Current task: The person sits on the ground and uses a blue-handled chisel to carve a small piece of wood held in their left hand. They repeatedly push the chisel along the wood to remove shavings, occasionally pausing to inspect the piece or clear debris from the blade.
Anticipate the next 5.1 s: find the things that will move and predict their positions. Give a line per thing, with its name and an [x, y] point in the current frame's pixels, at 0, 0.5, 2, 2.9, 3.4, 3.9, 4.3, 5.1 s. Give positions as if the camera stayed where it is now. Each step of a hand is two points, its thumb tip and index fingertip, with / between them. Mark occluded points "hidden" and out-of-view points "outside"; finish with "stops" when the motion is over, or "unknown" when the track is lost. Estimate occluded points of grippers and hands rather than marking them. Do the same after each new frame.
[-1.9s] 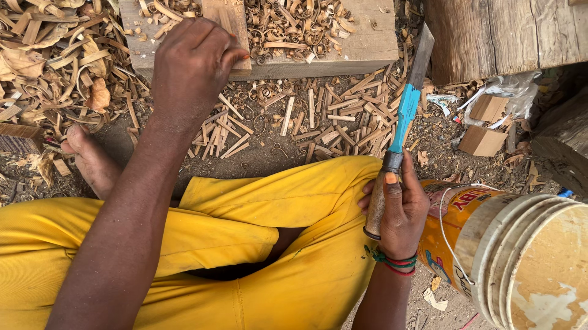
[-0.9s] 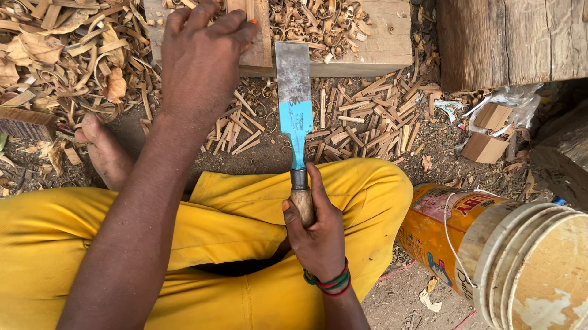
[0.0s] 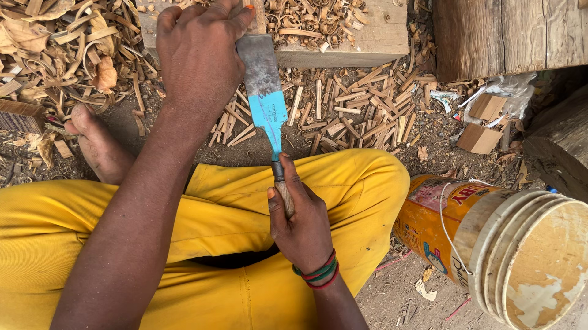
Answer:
blue chisel with wooden handle: [271, 124] [268, 122] [260, 119] [302, 91] [278, 126] [280, 123] [276, 124] [267, 121]
left hand: [222, 46]/[246, 20] [225, 45]/[244, 19] [271, 106]/[270, 79] [211, 27]/[233, 4] [241, 41]/[248, 27] [233, 33]/[243, 22] [228, 36]/[244, 22] [221, 43]/[244, 20]
right hand: [272, 193]/[285, 153] [268, 193]/[281, 152] [264, 189]/[277, 155] [284, 163]/[302, 126] [276, 189]/[288, 159] [278, 192]/[290, 153] [274, 191]/[287, 154] [268, 190]/[280, 153]

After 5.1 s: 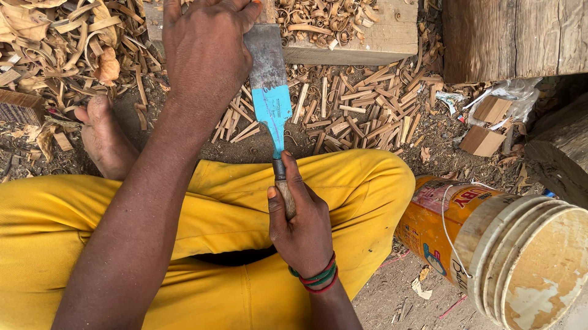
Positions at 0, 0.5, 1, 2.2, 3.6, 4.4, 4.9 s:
blue chisel with wooden handle: [275, 119] [285, 113] [267, 109] [294, 125] [273, 119] [275, 117] [276, 115]
left hand: [227, 33]/[253, 11] [231, 37]/[252, 3] [269, 89]/[270, 70] [233, 35]/[247, 10] [233, 41]/[244, 11] [229, 34]/[232, 15] [232, 35]/[236, 14]
right hand: [273, 191]/[287, 153] [290, 176]/[297, 148] [267, 185]/[281, 150] [287, 196]/[305, 159] [272, 191]/[286, 154] stops

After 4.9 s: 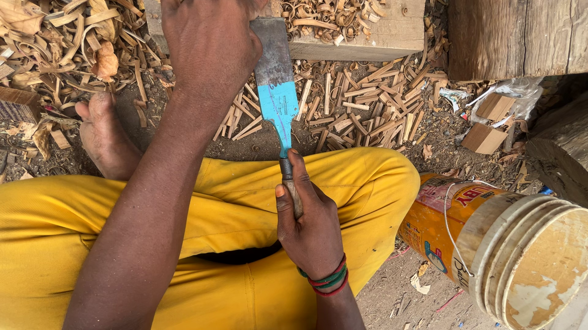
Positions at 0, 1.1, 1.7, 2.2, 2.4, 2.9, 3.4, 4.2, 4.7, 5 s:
blue chisel with wooden handle: [281, 114] [270, 72] [296, 114] [295, 113] [296, 112] [282, 119] [279, 114] [272, 65] [299, 121] [291, 119]
left hand: [234, 29]/[239, 9] [246, 39]/[268, 10] [250, 23]/[251, 16] [245, 22]/[258, 15] [245, 19]/[259, 2] [242, 30]/[261, 3] [238, 32]/[260, 2] [250, 30]/outside [254, 25]/[260, 12] [245, 28]/[250, 12]
right hand: [280, 189]/[292, 150] [263, 146]/[280, 105] [288, 180]/[303, 147] [287, 182]/[303, 147] [288, 181]/[303, 146] [281, 191]/[294, 153] [277, 189]/[293, 149] [258, 146]/[275, 98] [288, 185]/[304, 153] [282, 187]/[298, 151]

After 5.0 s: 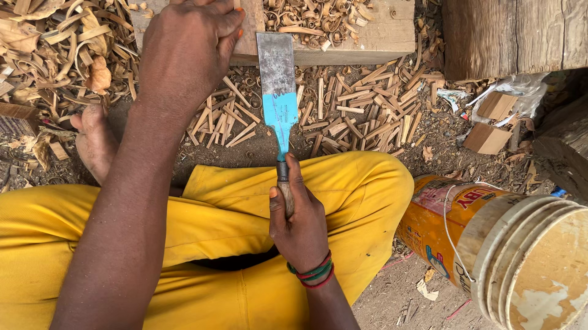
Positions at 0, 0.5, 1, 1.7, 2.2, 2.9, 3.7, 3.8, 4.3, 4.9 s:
blue chisel with wooden handle: [281, 122] [280, 121] [282, 120] [271, 124] [266, 118] [266, 120] [265, 121] [260, 119] [242, 82] [275, 126]
left hand: [234, 34]/[237, 18] [237, 29]/[248, 17] [235, 33]/[234, 22] [223, 33]/[240, 11] [221, 30]/[241, 11] [221, 43]/[241, 8] [241, 64]/[250, 39] [263, 97]/[260, 74] [255, 62]/[258, 33] [234, 44]/[247, 19]
right hand: [274, 190]/[290, 154] [272, 192]/[289, 153] [272, 191]/[290, 151] [273, 195]/[285, 158] [269, 191]/[280, 153] [266, 192]/[279, 155] [266, 189]/[277, 150] [265, 191]/[275, 153] [243, 153]/[254, 115] [277, 193]/[288, 160]

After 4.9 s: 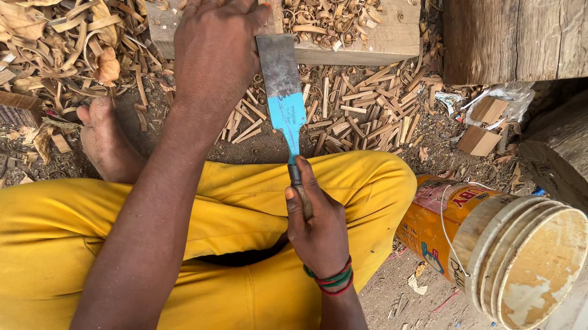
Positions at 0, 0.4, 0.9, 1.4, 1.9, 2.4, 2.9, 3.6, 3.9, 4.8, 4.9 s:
blue chisel with wooden handle: [289, 124] [287, 119] [284, 104] [269, 61] [289, 124] [275, 122] [276, 119] [273, 120] [273, 120] [255, 62] [256, 63]
left hand: [248, 38]/[264, 14] [244, 40]/[263, 7] [277, 80]/[281, 56] [257, 40]/[277, 15] [244, 36]/[260, 9] [240, 36]/[260, 17] [243, 35]/[261, 14] [244, 39]/[258, 6] [250, 44]/[260, 24] [261, 32]/[259, 8] [258, 35]/[262, 2]
right hand: [290, 191]/[300, 158] [286, 187]/[297, 154] [278, 177]/[290, 137] [256, 137]/[270, 93] [288, 199]/[304, 159] [276, 193]/[288, 159] [278, 191]/[290, 156] [274, 196]/[288, 153] [274, 195]/[288, 151] [248, 141]/[265, 97] [248, 145]/[264, 101]

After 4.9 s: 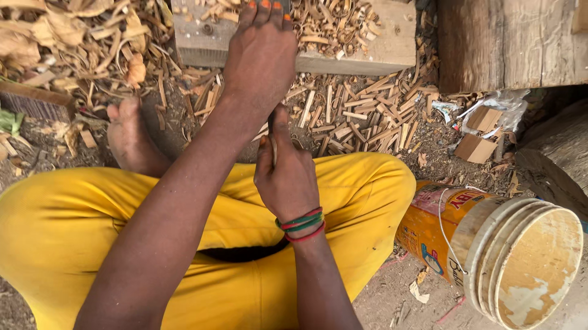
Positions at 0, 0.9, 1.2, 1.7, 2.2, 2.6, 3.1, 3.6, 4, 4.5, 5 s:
blue chisel with wooden handle: [274, 69] [307, 118] [308, 119] [308, 120] [302, 122] [295, 121] [296, 119] [302, 117] [300, 116] [290, 118] [283, 91]
left hand: [276, 45]/[281, 17] [270, 46]/[278, 27] [271, 47]/[275, 34] [277, 47]/[280, 33] [257, 40]/[278, 30] [250, 46]/[277, 28] [254, 46]/[275, 27] [253, 44]/[274, 25] [249, 44]/[272, 26] [311, 111]/[319, 108] [303, 78]/[323, 78]
right hand: [265, 142]/[281, 102] [305, 177]/[317, 150] [305, 178]/[318, 150] [305, 181]/[319, 153] [301, 187]/[314, 154] [296, 186]/[308, 155] [299, 179]/[307, 154] [310, 171]/[314, 167] [308, 172]/[310, 160] [294, 172]/[304, 142] [282, 150]/[292, 119]

